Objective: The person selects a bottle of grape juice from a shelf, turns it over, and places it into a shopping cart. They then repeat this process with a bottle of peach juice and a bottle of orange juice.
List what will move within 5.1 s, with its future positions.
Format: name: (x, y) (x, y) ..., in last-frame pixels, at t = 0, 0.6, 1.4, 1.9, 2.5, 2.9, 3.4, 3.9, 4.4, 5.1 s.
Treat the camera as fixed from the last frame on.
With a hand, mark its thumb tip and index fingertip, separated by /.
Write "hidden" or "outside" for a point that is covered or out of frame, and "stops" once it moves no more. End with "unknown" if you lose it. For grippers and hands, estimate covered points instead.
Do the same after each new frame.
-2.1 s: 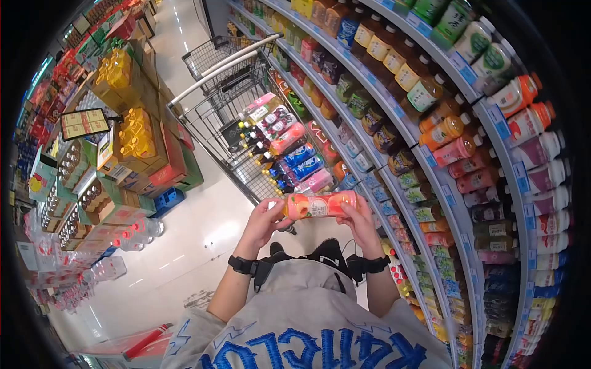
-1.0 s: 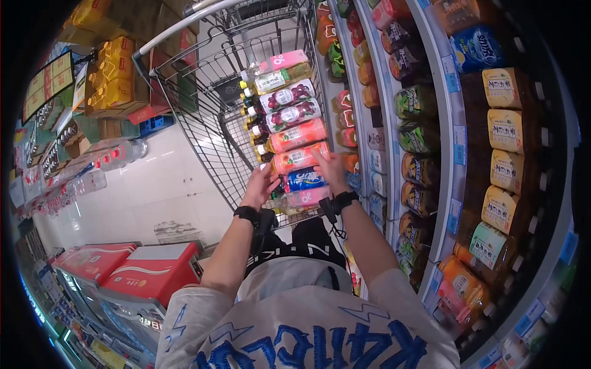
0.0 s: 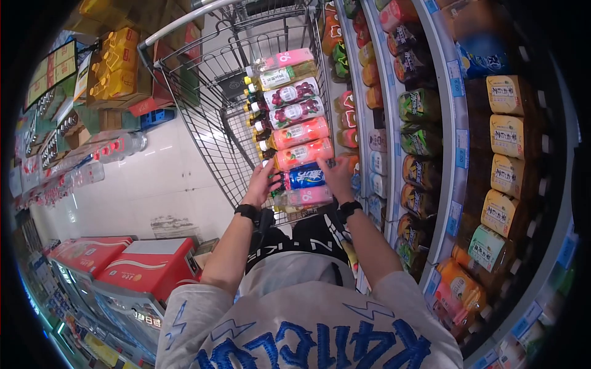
pink peach juice bottle: (450, 303) (450, 303) (450, 303) (450, 303) (450, 303) (450, 303) (449, 309) (430, 329) (410, 337) (404, 345)
left hand: (272, 160)/(274, 164) (262, 216)/(263, 214) (286, 307)/(289, 298) (358, 334)/(358, 328) (408, 334)/(414, 324) (447, 324)/(455, 311) (439, 327)/(458, 312) (424, 355)/(444, 339) (406, 357)/(426, 330) (399, 368)/(428, 341)
right hand: (320, 161)/(338, 161) (296, 223)/(300, 220) (308, 314)/(309, 306) (354, 337)/(354, 330) (383, 336)/(384, 330) (437, 331)/(445, 324) (443, 319)/(456, 319) (417, 349)/(429, 341) (399, 366)/(416, 347) (408, 368)/(408, 351)

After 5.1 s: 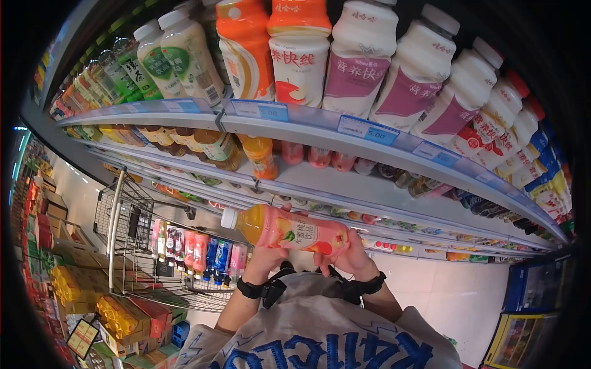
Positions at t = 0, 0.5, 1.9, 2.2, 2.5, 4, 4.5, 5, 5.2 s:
pink peach juice bottle: (294, 232) (286, 214) (287, 220) (290, 210) (281, 215) (313, 222) (312, 237) (311, 238) (306, 248)
left hand: (283, 250)/(282, 203) (276, 227)/(283, 213) (279, 232)/(279, 203) (278, 227)/(280, 203) (275, 224)/(276, 202) (277, 213)/(296, 209) (289, 213)/(307, 208) (284, 223)/(277, 211) (271, 242)/(265, 232)
right hand: (355, 227)/(315, 226) (329, 243)/(316, 221) (339, 233)/(309, 224) (320, 246)/(317, 215) (307, 255)/(310, 219) (326, 276)/(328, 203) (350, 266)/(332, 213) (330, 269)/(330, 243) (331, 273)/(328, 250)

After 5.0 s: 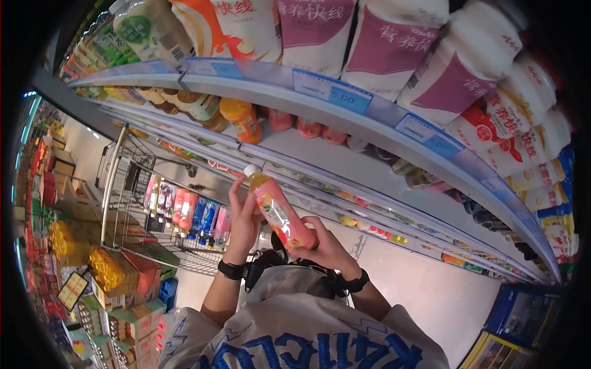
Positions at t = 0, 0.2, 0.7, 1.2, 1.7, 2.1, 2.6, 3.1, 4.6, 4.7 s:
pink peach juice bottle: (280, 212) (274, 222) (211, 275) (183, 281) (190, 237) (201, 220) (198, 217) stops
left hand: (250, 192)/(247, 178) (236, 210)/(234, 198) (173, 263)/(178, 257) (162, 288)/(167, 284) (182, 258)/(185, 256) (190, 240)/(193, 238) (187, 236)/(192, 236) (185, 237)/(192, 239) (227, 264)/(232, 261) (238, 257)/(243, 254)
right hand: (293, 250)/(300, 221) (293, 254)/(298, 228) (233, 295)/(232, 272) (193, 282)/(196, 267) (187, 222)/(194, 214) (200, 207)/(208, 204) (196, 205)/(204, 198) (202, 206)/(212, 197) (270, 263)/(271, 259) (282, 258)/(282, 254)

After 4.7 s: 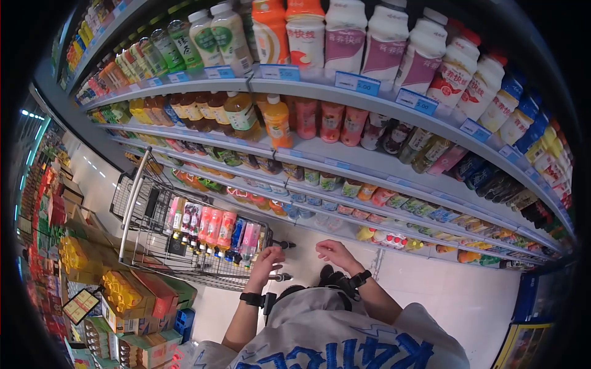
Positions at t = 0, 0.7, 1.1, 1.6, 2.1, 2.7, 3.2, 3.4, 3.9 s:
orange juice bottle: (277, 122) (277, 122) (277, 122) (279, 124) (282, 134) (281, 158) stops
left hand: (277, 250)/(280, 249) (300, 193)/(298, 189) (277, 164)/(276, 160) (270, 135)/(264, 124) (278, 139)/(267, 122) (269, 156)/(274, 143) (265, 156)/(277, 149) (262, 155)/(274, 147) (262, 150)/(277, 146)
right hand: (318, 248)/(317, 247) (339, 226)/(335, 225) (311, 182)/(311, 179) (275, 140)/(289, 122) (276, 141)/(286, 126) (329, 161)/(301, 170) (310, 173)/(317, 147) (324, 161)/(315, 150) (312, 172)/(316, 147)

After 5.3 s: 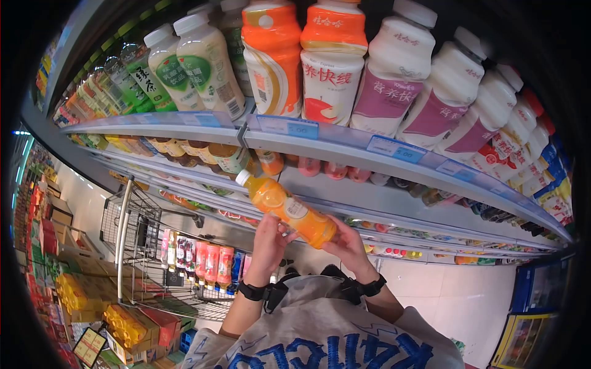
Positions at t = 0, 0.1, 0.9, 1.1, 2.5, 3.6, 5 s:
orange juice bottle: (290, 211) (288, 213) (289, 213) (291, 213) (306, 229) (288, 243) (274, 313)
left hand: (269, 219)/(281, 209) (268, 219)/(280, 209) (271, 219)/(273, 201) (270, 215)/(275, 197) (304, 240)/(293, 196) (264, 226)/(285, 222) (248, 338)/(243, 334)
right hand: (327, 239)/(323, 217) (326, 238)/(323, 214) (339, 234)/(317, 226) (340, 237)/(317, 227) (307, 268)/(308, 234) (284, 263)/(295, 221) (277, 309)/(276, 298)

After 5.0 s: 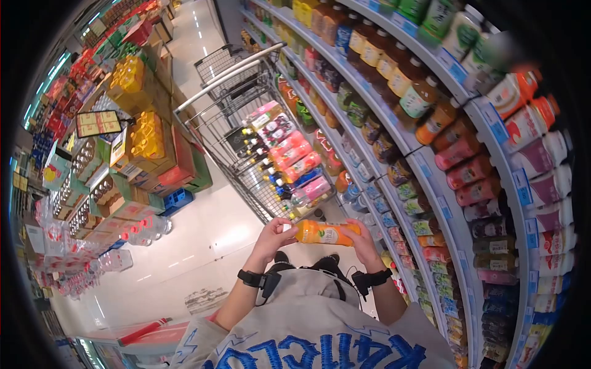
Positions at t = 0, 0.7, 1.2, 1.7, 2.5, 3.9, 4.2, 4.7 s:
orange juice bottle: (324, 232) (306, 192) (310, 184) (310, 185) (296, 170) stops
left hand: (295, 230)/(292, 224) (283, 204)/(285, 202) (290, 194)/(289, 197) (291, 194)/(288, 197) (267, 221)/(265, 223) (253, 205)/(253, 207) stops
right hand: (343, 229)/(345, 221) (318, 174)/(322, 172) (325, 176)/(324, 174) (322, 172)/(329, 173) (332, 190)/(334, 189) (320, 179)/(320, 180) (315, 175)/(317, 173) (316, 174)/(317, 170)

